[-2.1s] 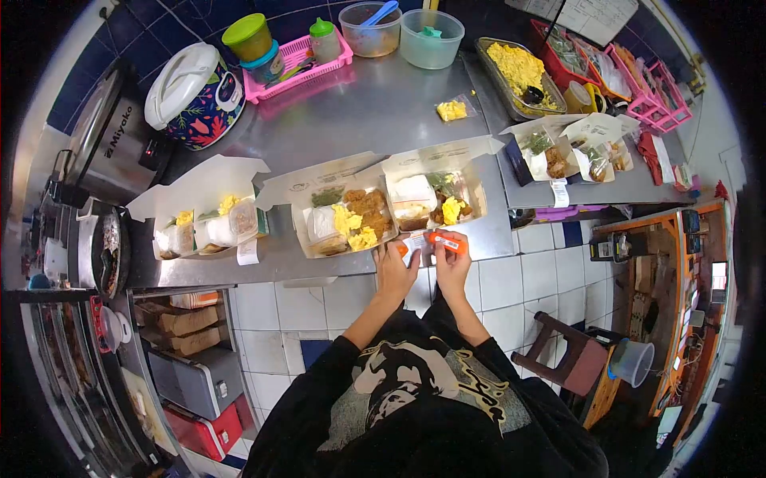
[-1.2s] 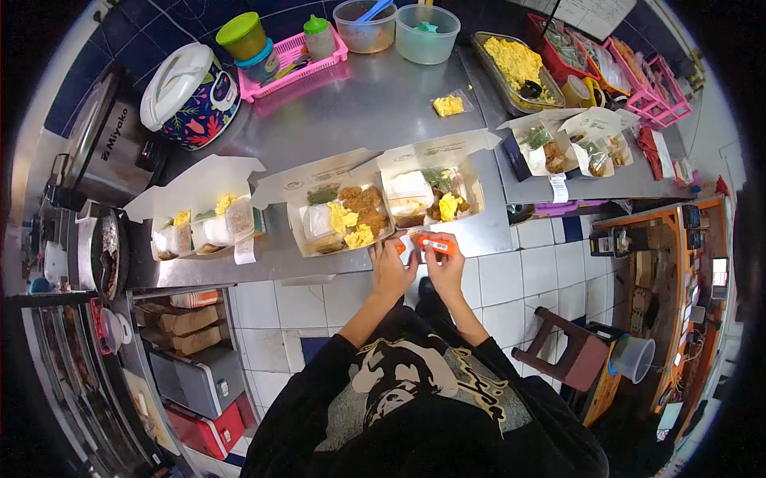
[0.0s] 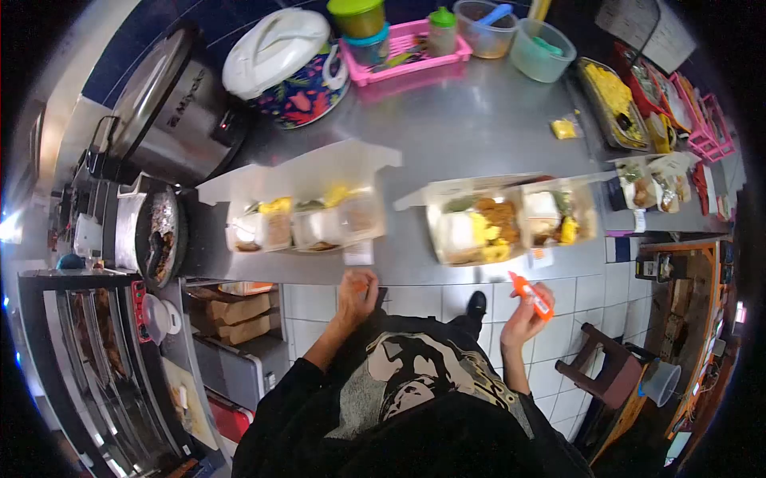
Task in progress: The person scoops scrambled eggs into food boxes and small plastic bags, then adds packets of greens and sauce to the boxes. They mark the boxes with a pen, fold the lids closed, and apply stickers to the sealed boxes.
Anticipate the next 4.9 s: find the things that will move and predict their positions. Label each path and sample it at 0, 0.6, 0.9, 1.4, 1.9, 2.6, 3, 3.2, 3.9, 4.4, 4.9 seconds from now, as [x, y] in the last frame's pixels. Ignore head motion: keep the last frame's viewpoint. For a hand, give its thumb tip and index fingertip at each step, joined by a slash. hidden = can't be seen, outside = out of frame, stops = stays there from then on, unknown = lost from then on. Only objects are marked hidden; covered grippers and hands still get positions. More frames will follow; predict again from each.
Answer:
orange highlighter pen: [531, 296] [376, 260] [372, 256] [373, 255] [366, 257] [376, 256] [373, 258] [362, 262] [366, 265] [362, 269] [370, 271]
orange highlighter cap: [360, 284] [343, 287] [343, 288] hidden hidden [342, 292] [341, 292] [343, 291] [340, 293] hidden hidden
left hand: [378, 281]/[369, 275] [347, 285]/[344, 278] [348, 284]/[347, 273] [346, 285]/[346, 279] stops
right hand: [527, 290]/[532, 281] [372, 258]/[378, 251] [366, 253]/[372, 248] [367, 253]/[374, 248] [363, 255]/[369, 249] [370, 253]/[375, 248] [368, 256]/[373, 251] [360, 259]/[365, 254] [363, 263]/[368, 258] stops

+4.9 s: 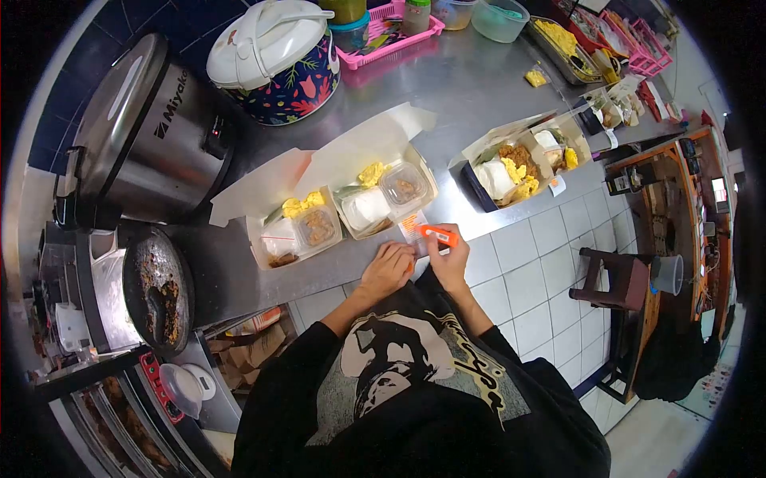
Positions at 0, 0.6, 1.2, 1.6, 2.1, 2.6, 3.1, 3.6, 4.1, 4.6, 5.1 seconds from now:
orange highlighter pen: [438, 234] [439, 235] [436, 243] [437, 244] [439, 247] [448, 243] [532, 266] [624, 243] [655, 82] [644, 81] [634, 80]
orange highlighter cap: hidden hidden [409, 269] [410, 269] [410, 269] [409, 264] [516, 244] [648, 227] [662, 69] hidden hidden
left hand: [412, 261]/[410, 257] [413, 262]/[411, 258] [410, 262]/[410, 259] [410, 262]/[409, 260] [411, 263]/[410, 260] [412, 263]/[411, 254] [521, 249]/[522, 239] [645, 234]/[640, 227] [645, 112]/[644, 109] [649, 75]/[648, 69] [642, 87]/[640, 84]
right hand: [430, 232]/[434, 225] [434, 233]/[438, 226] [431, 240]/[434, 234] [433, 241]/[435, 235] [433, 243]/[437, 238] [443, 239]/[445, 234] [550, 252]/[548, 246] [659, 228]/[657, 221] [667, 75]/[666, 73] [646, 79]/[644, 67] [652, 96]/[651, 95]

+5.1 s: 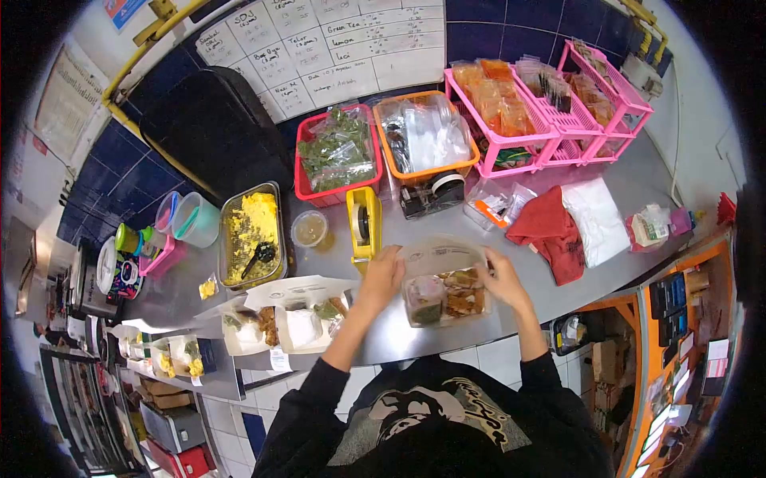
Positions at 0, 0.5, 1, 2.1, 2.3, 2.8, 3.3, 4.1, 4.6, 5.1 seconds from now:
orange katsu box with chicken and sauce cup: [445, 294] [460, 298] [437, 315] [439, 317] [438, 318] [442, 316] [439, 302] [459, 293] [472, 292] [472, 292]
orange katsu box with rice and packets: [316, 324] [316, 324] [316, 324] [316, 324] [316, 324] [316, 324] [316, 324] [316, 324] [309, 326] [359, 311]
left hand: [402, 263]/[405, 254] [412, 306]/[409, 284] [392, 318]/[386, 293] [414, 354]/[424, 299] [425, 353]/[434, 308] [435, 338]/[424, 303] [434, 326]/[419, 295] [316, 325]/[297, 309] [259, 298]/[249, 294] [309, 281]/[305, 269]
right hand: [474, 265]/[476, 260] [490, 289]/[484, 277] [471, 312]/[465, 295] [462, 343]/[436, 304] [417, 283]/[414, 261] [355, 256]/[357, 259] [391, 288]/[390, 286] [488, 304]/[484, 283] [329, 294]/[320, 283] [364, 284]/[367, 280]

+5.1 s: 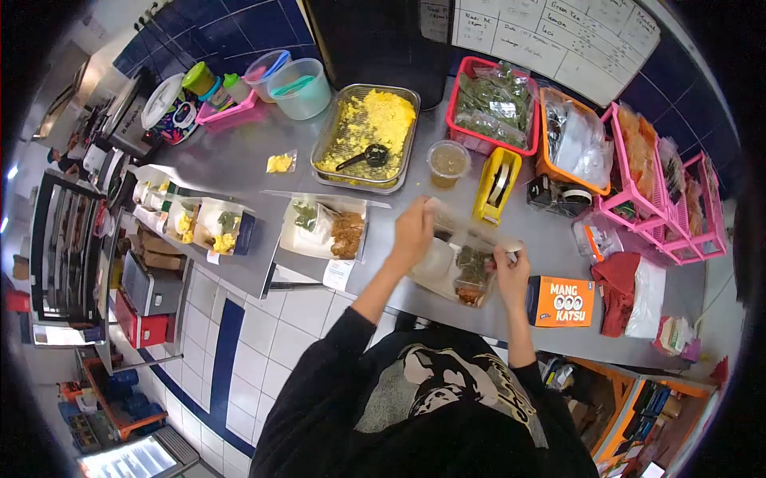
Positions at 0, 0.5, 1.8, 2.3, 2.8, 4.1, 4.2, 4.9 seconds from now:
orange katsu box with rice and packets: [457, 265] [451, 268] [449, 283] [440, 270] [439, 269] [578, 297] stops
long white order receipt: [337, 274] [337, 274] [337, 274] [337, 274] [337, 274] [343, 278] [345, 280] [354, 282]
left hand: [436, 212]/[437, 199] [410, 252]/[422, 230] [426, 310]/[451, 264] [451, 294]/[437, 258] [448, 297]/[455, 270] [330, 299]/[336, 294] [328, 302]/[334, 295] [266, 190]/[263, 180]
right hand: [493, 246]/[492, 243] [496, 281]/[496, 259] [485, 260]/[489, 240] [486, 228]/[485, 230] [460, 287]/[468, 262] [408, 259]/[428, 239] [370, 248]/[389, 231] [349, 201]/[351, 187]

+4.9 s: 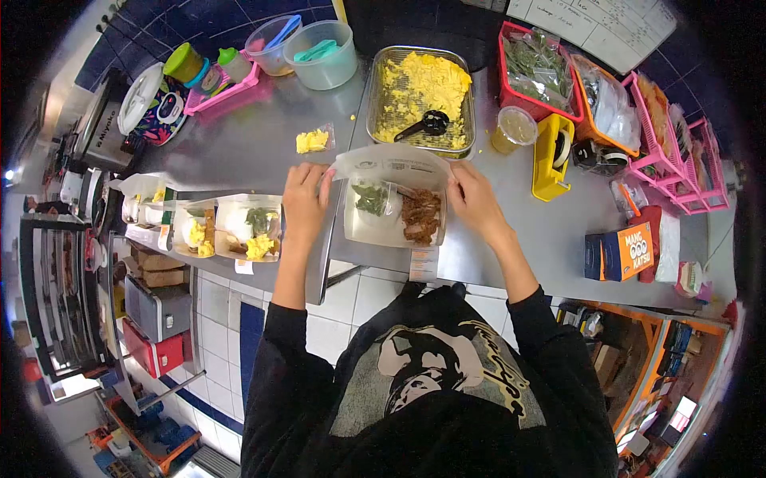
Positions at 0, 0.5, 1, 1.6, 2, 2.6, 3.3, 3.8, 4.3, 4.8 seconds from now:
orange katsu box with rice, greens and cutlet: [395, 210] [395, 212] [391, 212] [394, 217] [393, 210] [424, 212] [433, 211] [433, 211] [468, 215] [476, 210]
long white order receipt: [424, 264] [424, 264] [424, 264] [424, 264] [424, 264] [424, 264] [424, 264] [435, 264] [495, 229] [470, 221]
left hand: [330, 173]/[324, 160] [340, 186]/[347, 170] [348, 212]/[350, 184] [377, 240]/[376, 187] [370, 243]/[379, 184] [422, 249]/[415, 200] [439, 241]/[423, 201] [433, 240]/[441, 209] [464, 221]/[451, 187] [480, 245]/[475, 218]
right hand: [447, 176]/[447, 159] [452, 188]/[445, 177] [445, 215]/[438, 197] [428, 248]/[403, 191] [430, 239]/[401, 189] [570, 178]/[569, 176] [484, 238]/[481, 230] [447, 259]/[486, 229] [494, 229]/[530, 192] [568, 170]/[565, 175]

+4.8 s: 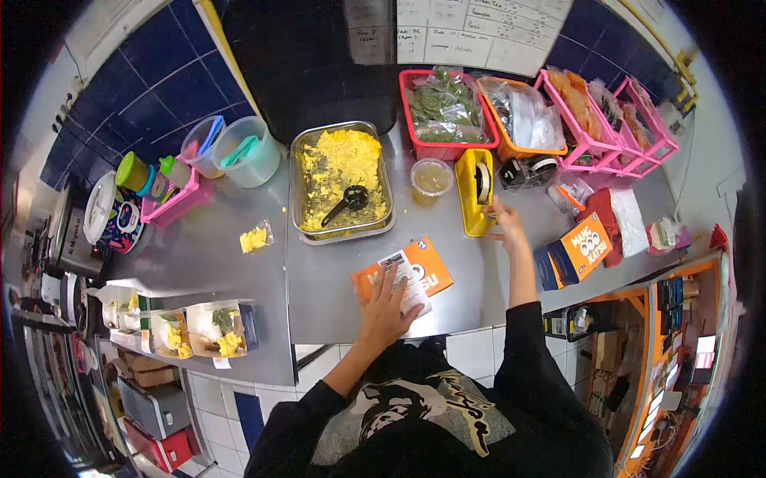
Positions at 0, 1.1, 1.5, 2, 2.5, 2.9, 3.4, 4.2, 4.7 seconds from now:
orange katsu box with chicken and sauce cup: [547, 269] [547, 269] [552, 267] [558, 264] [532, 206] stops
orange katsu box with rice and packets: [583, 247] [583, 247] [577, 251] [569, 255] [534, 190] stops
orange katsu box with rice, greens and cutlet: [403, 274] [405, 276] [602, 236] [583, 241] [533, 164] [523, 143] stops
orange katsu box with rice and egg: [220, 330] [220, 330] [220, 330] [220, 330] [220, 330] [220, 330] [264, 317] [413, 284] [451, 281]
katsu box with rice, egg and cutlet: [171, 335] [171, 335] [171, 335] [171, 335] [171, 335] [170, 334] [205, 326] [312, 289] [328, 289]
long white order receipt: [405, 283] [406, 285] [609, 250] [596, 241] [549, 165] [536, 148] stops
left hand: [417, 303]/[406, 280] [402, 315]/[393, 271] [591, 275]/[597, 223] [570, 251]/[537, 255] [489, 219]/[474, 201] [176, 342]/[169, 342] [228, 323]/[226, 322] [366, 264]/[363, 248] [403, 286]/[408, 262]
right hand: [492, 200]/[492, 204] [426, 274]/[439, 261] [622, 237]/[621, 232] [590, 267]/[577, 263] [553, 202]/[538, 196] [301, 314]/[300, 298] [295, 316]/[292, 293] [463, 243]/[468, 223] [494, 261]/[483, 246]

